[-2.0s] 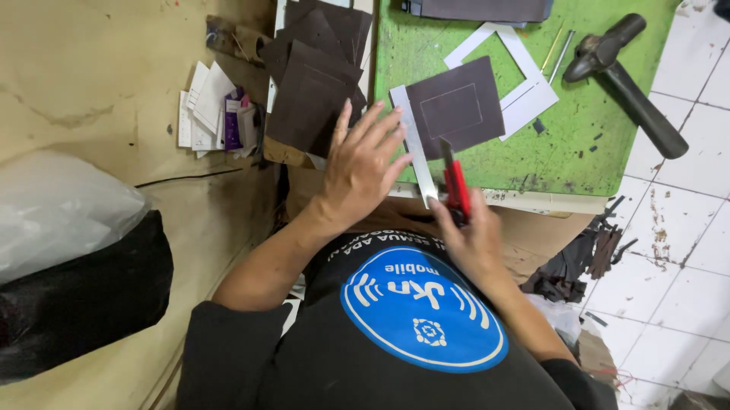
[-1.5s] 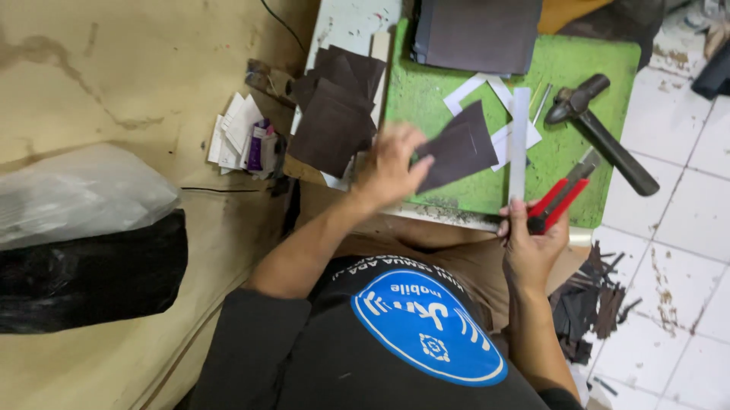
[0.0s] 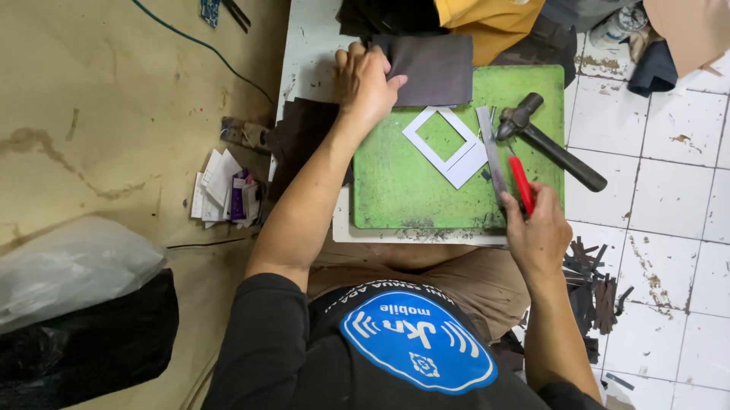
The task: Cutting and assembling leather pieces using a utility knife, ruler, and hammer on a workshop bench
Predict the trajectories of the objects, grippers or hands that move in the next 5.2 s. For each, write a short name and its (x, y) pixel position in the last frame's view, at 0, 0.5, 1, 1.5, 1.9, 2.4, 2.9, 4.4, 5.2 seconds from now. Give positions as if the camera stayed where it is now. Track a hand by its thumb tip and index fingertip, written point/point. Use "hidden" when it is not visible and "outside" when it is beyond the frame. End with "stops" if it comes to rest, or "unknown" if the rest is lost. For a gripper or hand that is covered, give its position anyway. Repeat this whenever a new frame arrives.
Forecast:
dark brown leather piece: (428, 71) (412, 191) (406, 195) (388, 174) (379, 179) (399, 180) stops
steel ruler: (492, 157) (486, 139) (477, 148) stops
red utility knife: (521, 184) (503, 158) (501, 167) stops
white card template with window: (447, 147) (447, 147) (441, 144) (437, 147) (435, 148) (465, 142) (409, 178) (396, 169) (396, 170)
left hand: (405, 80)/(383, 69) (392, 206)/(389, 205) (397, 215)/(394, 216) (375, 208)/(370, 196) (378, 204)/(376, 196) (394, 211)/(379, 189) (406, 160)/(417, 132) (381, 200)/(376, 165) (382, 200)/(376, 166)
right hand: (505, 196)/(529, 192) (463, 178)/(480, 159) (445, 173)/(465, 130) (445, 166)/(457, 136) (448, 162)/(461, 141) (447, 174)/(458, 170) (421, 194)/(426, 191) (420, 188)/(422, 160) (421, 189)/(421, 158)

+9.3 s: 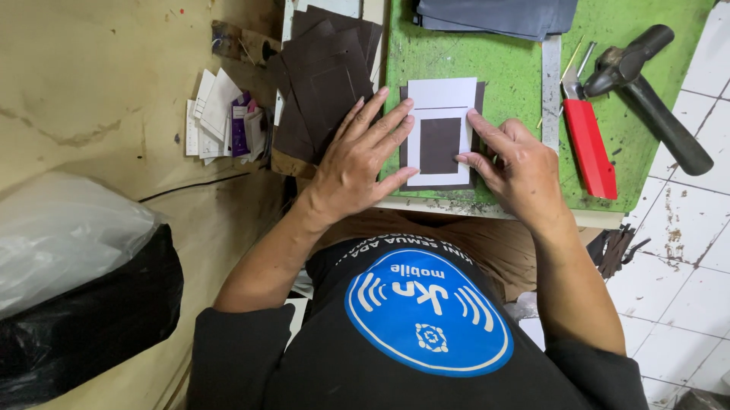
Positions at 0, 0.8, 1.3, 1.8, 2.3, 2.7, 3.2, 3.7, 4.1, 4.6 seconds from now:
red utility knife: (589, 145) (587, 126) (592, 141) stops
thin gold marking stylus: (569, 61) (569, 61) (569, 61) (619, 30) outside (557, 90) (499, 99) (451, 104) (466, 110) (508, 103)
left hand: (419, 170)/(414, 123) (441, 179)/(438, 119) (440, 178)/(439, 119) (438, 177)/(441, 115) (431, 160)/(444, 119) (441, 169)/(452, 124) (441, 176)/(447, 132) (440, 175)/(441, 141) (440, 172)/(447, 132) (438, 169)/(448, 130)
right hand: (463, 158)/(468, 118) (562, 131)/(576, 109) (585, 94)/(585, 81) (569, 53)/(595, 77) outside (559, 91)/(570, 48) (473, 99)/(462, 90) (446, 102)/(438, 107) (456, 108)/(452, 119) (498, 99)/(492, 108)

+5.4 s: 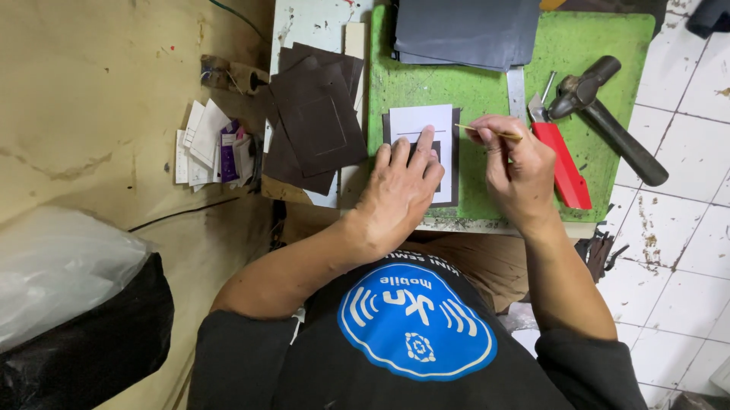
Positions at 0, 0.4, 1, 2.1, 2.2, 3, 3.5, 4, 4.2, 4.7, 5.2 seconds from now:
thin gold marking stylus: (490, 132) (484, 157) (485, 149) (484, 139) (477, 144) (444, 142) (470, 145) (459, 199) (458, 201) (430, 201) (436, 160)
left hand: (427, 181)/(430, 158) (415, 188)/(432, 157) (419, 194)/(430, 157) (419, 195)/(429, 156) (421, 196)/(430, 147) (420, 198)/(416, 133) (419, 197)/(422, 143) (419, 197)/(420, 143) (420, 196)/(418, 140) (418, 197)/(404, 172) (420, 197)/(401, 171)
right hand: (484, 127)/(479, 132) (475, 152)/(468, 154) (480, 143)/(473, 145) (483, 133)/(474, 135) (474, 137)/(467, 138) (436, 139)/(433, 140) (466, 141)/(463, 143) (462, 204)/(455, 204) (460, 203)/(453, 204) (419, 195)/(413, 199) (415, 151)/(413, 153)

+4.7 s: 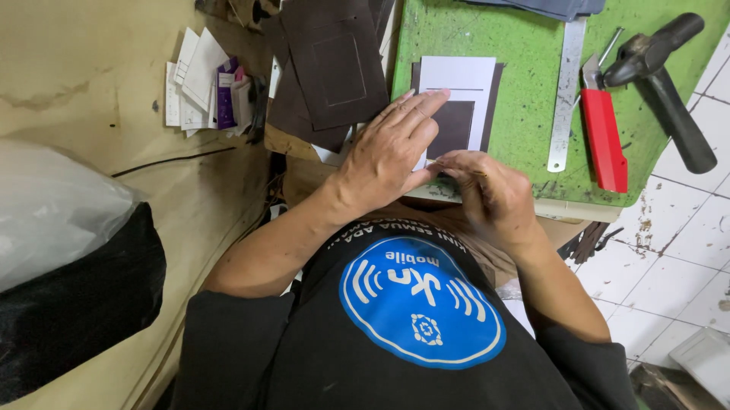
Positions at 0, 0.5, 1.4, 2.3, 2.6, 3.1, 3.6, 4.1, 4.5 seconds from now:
thin gold marking stylus: (462, 172) (476, 124) (531, 173) (465, 184) (520, 177) (508, 190) (517, 197) (443, 193) (425, 190)
left hand: (443, 165)/(432, 136) (446, 165)/(429, 134) (445, 166)/(459, 129) (446, 168)/(477, 123) (458, 166)/(479, 126) (461, 166)/(479, 124) (452, 166)/(471, 127) (446, 143)/(460, 137) (432, 161)/(459, 134)
right hand: (450, 164)/(443, 168) (453, 111)/(450, 114) (535, 169)/(524, 169) (478, 191)/(467, 187) (532, 181)/(525, 175) (509, 194)/(503, 186) (515, 197)/(507, 196) (441, 197)/(430, 191) (443, 204)/(424, 196)

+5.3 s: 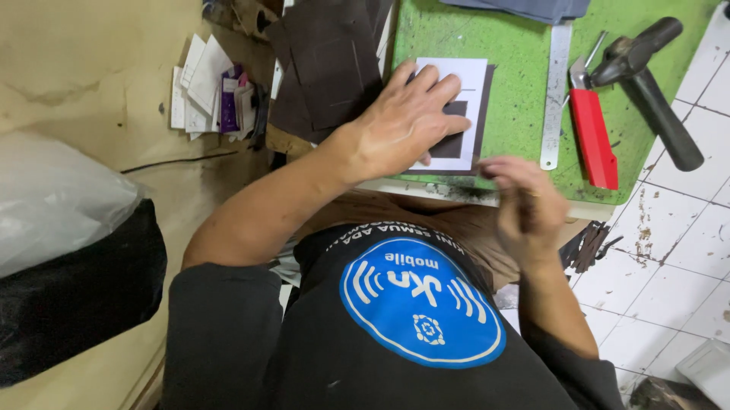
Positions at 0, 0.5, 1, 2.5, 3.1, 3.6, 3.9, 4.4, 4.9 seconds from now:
dark brown leather piece: (451, 115) (451, 115) (451, 115) (406, 144) (407, 124) (407, 124) (407, 124) (403, 132) (397, 142)
white card template with window: (447, 114) (446, 114) (434, 132) (545, 43) (528, 43) stops
thin gold marking stylus: (500, 175) (528, 82) (524, 101) stops
slim metal punch: (595, 49) (595, 49) (595, 49) hidden (476, 151) (413, 143) (412, 144) (389, 146) (399, 162)
left hand: (421, 157)/(455, 127) (436, 107)/(417, 48) (407, 108)/(396, 94) (420, 125)/(429, 100) (458, 170)/(470, 137) (429, 153)/(430, 144) (424, 151)/(425, 144) (403, 151)/(402, 143) (410, 175)/(409, 166)
right hand: (496, 176)/(484, 171) (504, 137)/(508, 116) (487, 161)/(494, 138) (581, 39)/(599, 45) (473, 153)/(477, 144) (659, 89)/(670, 83) (606, 101)/(631, 95) (438, 183)/(433, 173) (552, 141)/(558, 133)

